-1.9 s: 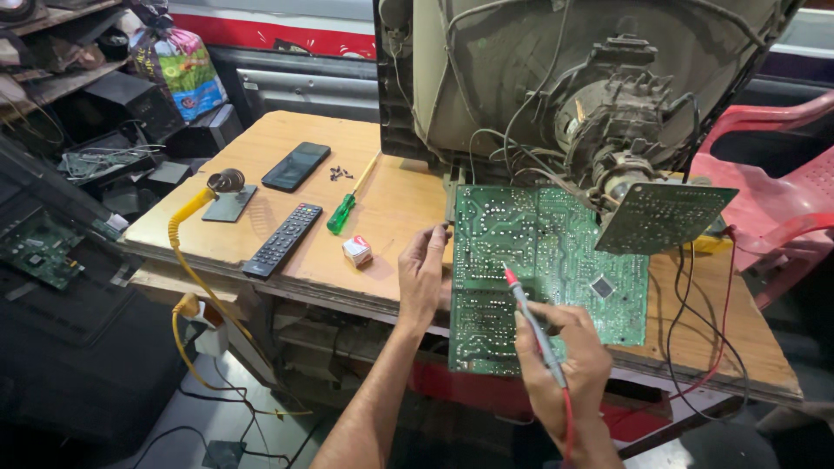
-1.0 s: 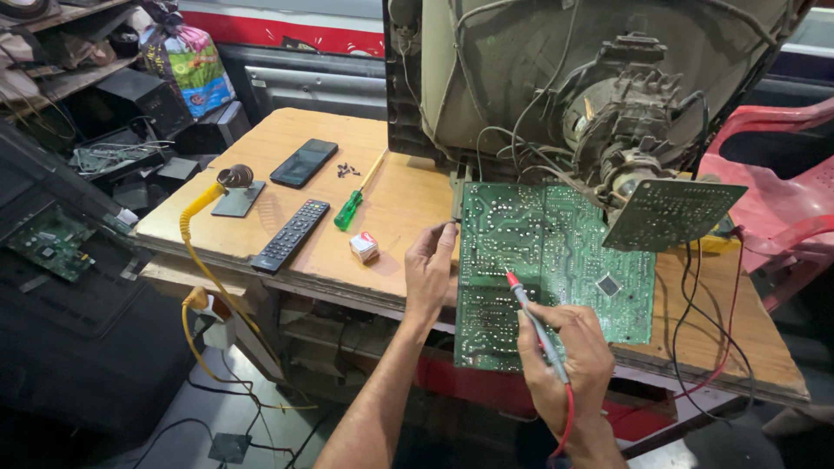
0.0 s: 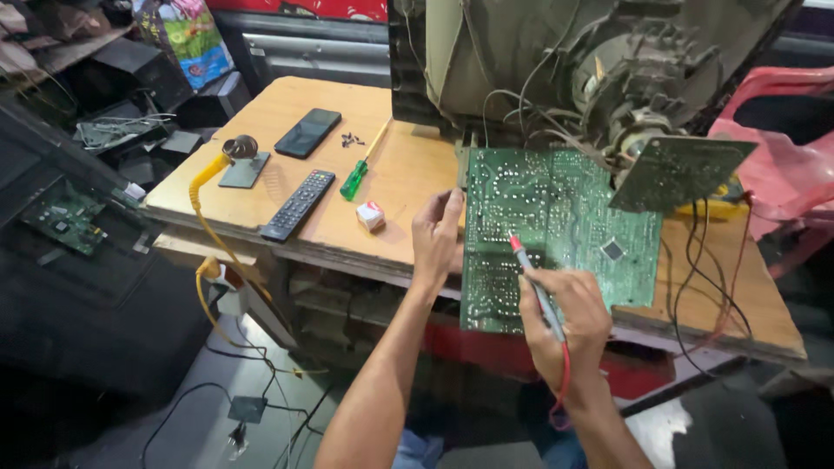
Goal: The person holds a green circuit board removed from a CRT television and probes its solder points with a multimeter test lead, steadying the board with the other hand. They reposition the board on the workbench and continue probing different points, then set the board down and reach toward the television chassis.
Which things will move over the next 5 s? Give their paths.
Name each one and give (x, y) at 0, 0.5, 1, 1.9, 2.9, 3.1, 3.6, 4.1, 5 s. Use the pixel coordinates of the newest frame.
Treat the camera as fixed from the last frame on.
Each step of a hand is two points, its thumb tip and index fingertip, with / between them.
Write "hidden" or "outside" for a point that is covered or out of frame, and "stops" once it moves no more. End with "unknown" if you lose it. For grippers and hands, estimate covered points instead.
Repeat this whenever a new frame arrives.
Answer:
large green circuit board: (559, 238) (565, 269) (579, 269) (574, 263) (571, 250) stops
red and grey multimeter probe: (537, 287) (579, 330) (598, 323) (617, 284) (544, 260) (532, 262) (530, 270) (531, 268) (519, 263)
left hand: (456, 198)/(463, 193) (454, 209)/(467, 211) (474, 202)/(484, 203) (474, 202)/(482, 204) (469, 199)/(477, 197) stops
right hand: (527, 286)/(532, 272) (564, 329)/(576, 308) (583, 323)/(595, 308) (610, 283)/(618, 267) (535, 265)/(542, 249) (524, 266)/(528, 251) (522, 274)/(527, 260) (522, 274)/(527, 257) (513, 273)/(515, 252)

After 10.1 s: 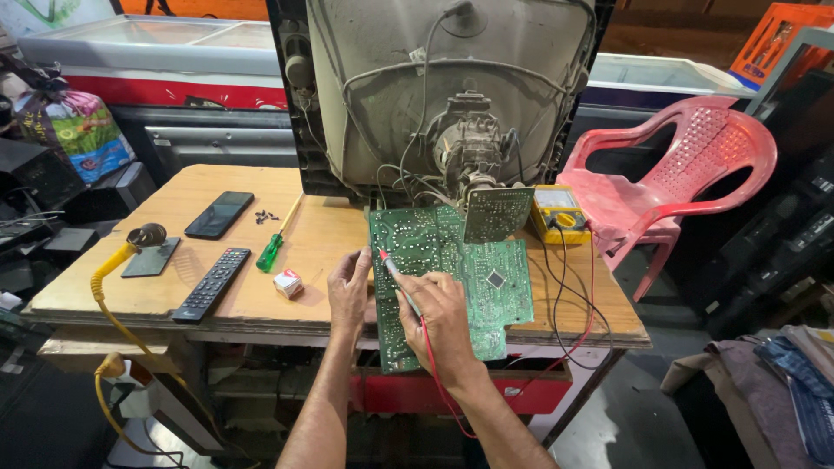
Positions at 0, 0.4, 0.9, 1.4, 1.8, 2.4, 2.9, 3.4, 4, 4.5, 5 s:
red and grey multimeter probe: (400, 284) (400, 282) (400, 280) (401, 281) (402, 282) (386, 355) (447, 409) (438, 429) (440, 425) (443, 420) (448, 418)
right hand: (398, 299)/(392, 271) (398, 297)/(392, 271) (399, 296)/(394, 272) (400, 296)/(394, 272) (401, 297)/(395, 273) (386, 366)/(385, 350) (432, 405)/(438, 391) (424, 428)/(426, 407) (425, 424)/(428, 404) (428, 420)/(432, 400) (432, 417)/(437, 396)

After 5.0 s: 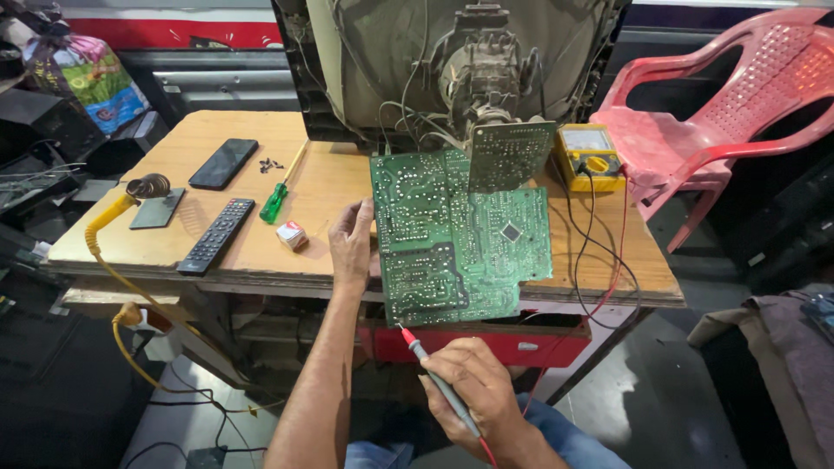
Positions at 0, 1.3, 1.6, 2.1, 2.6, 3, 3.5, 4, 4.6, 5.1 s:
large green circuit board: (460, 234) (463, 246) (463, 246) (463, 246) (463, 246) (462, 239) (462, 239) (464, 242) (447, 295) (396, 304)
red and grey multimeter probe: (440, 382) (586, 421) (583, 454) hidden hidden hidden hidden hidden hidden hidden
left hand: (367, 201)/(378, 199) (350, 199)/(367, 196) (299, 227)/(316, 224) (323, 169)/(331, 165) (355, 126)/(362, 128) (363, 126)/(370, 138) (362, 141)/(369, 150) (365, 144)/(365, 153) (331, 205)/(337, 214) (232, 220)/(237, 234)
right hand: (424, 378)/(427, 358) (576, 418)/(573, 391) (575, 444)/(571, 424) (589, 443)/(597, 429) (576, 268)/(581, 259) (556, 181)/(558, 178) (551, 203)/(550, 197) (547, 215)/(548, 202) (558, 298)/(560, 287) (548, 355)/(555, 343)

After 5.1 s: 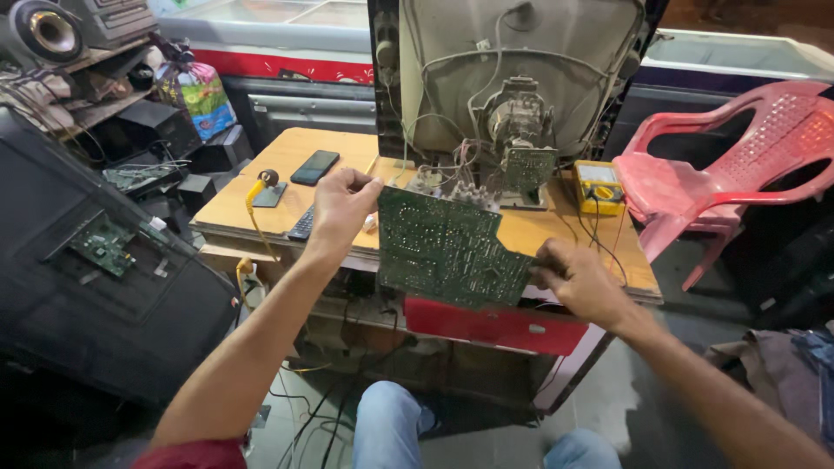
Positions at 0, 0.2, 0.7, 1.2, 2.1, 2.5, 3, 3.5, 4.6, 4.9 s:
large green circuit board: (450, 248) (440, 242) (471, 228) (487, 264) (484, 257) (482, 249) stops
left hand: (380, 180)/(378, 189) (368, 179)/(369, 187) (391, 220)/(391, 227) (422, 289)/(419, 286) (430, 299)/(429, 292) (430, 288)/(428, 281) (416, 289)/(410, 276) (476, 342)/(469, 311) (627, 265)/(612, 231) (620, 231)/(598, 213)
right hand: (537, 273)/(542, 268) (530, 270)/(535, 264) (558, 255)/(555, 247) (573, 285)/(564, 269) (556, 272)/(548, 265) (552, 262)/(541, 255) (543, 277)/(545, 266) (571, 331)/(573, 317) (665, 277)/(670, 271) (643, 222)/(643, 218)

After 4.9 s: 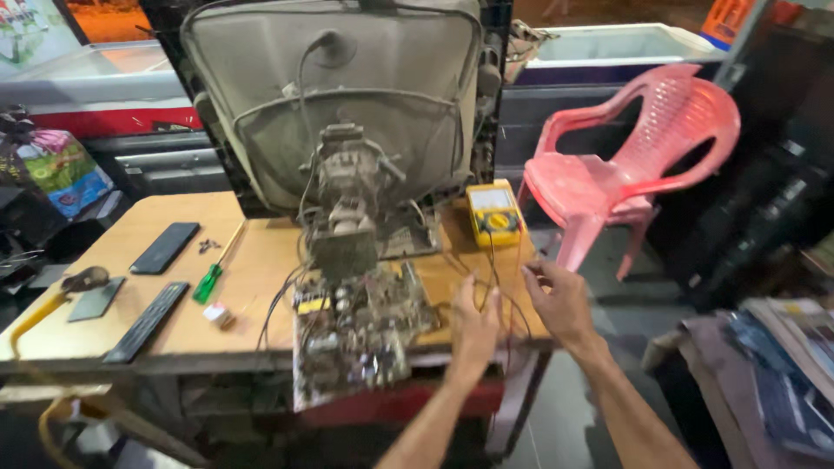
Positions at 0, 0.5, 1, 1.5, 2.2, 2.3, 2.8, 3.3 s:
left hand: (499, 288)/(474, 266) (509, 265)/(493, 252) (528, 243)/(501, 221) outside outside outside outside outside
right hand: (527, 268)/(528, 261) (495, 190)/(492, 186) (521, 185)/(522, 187) outside outside outside outside outside

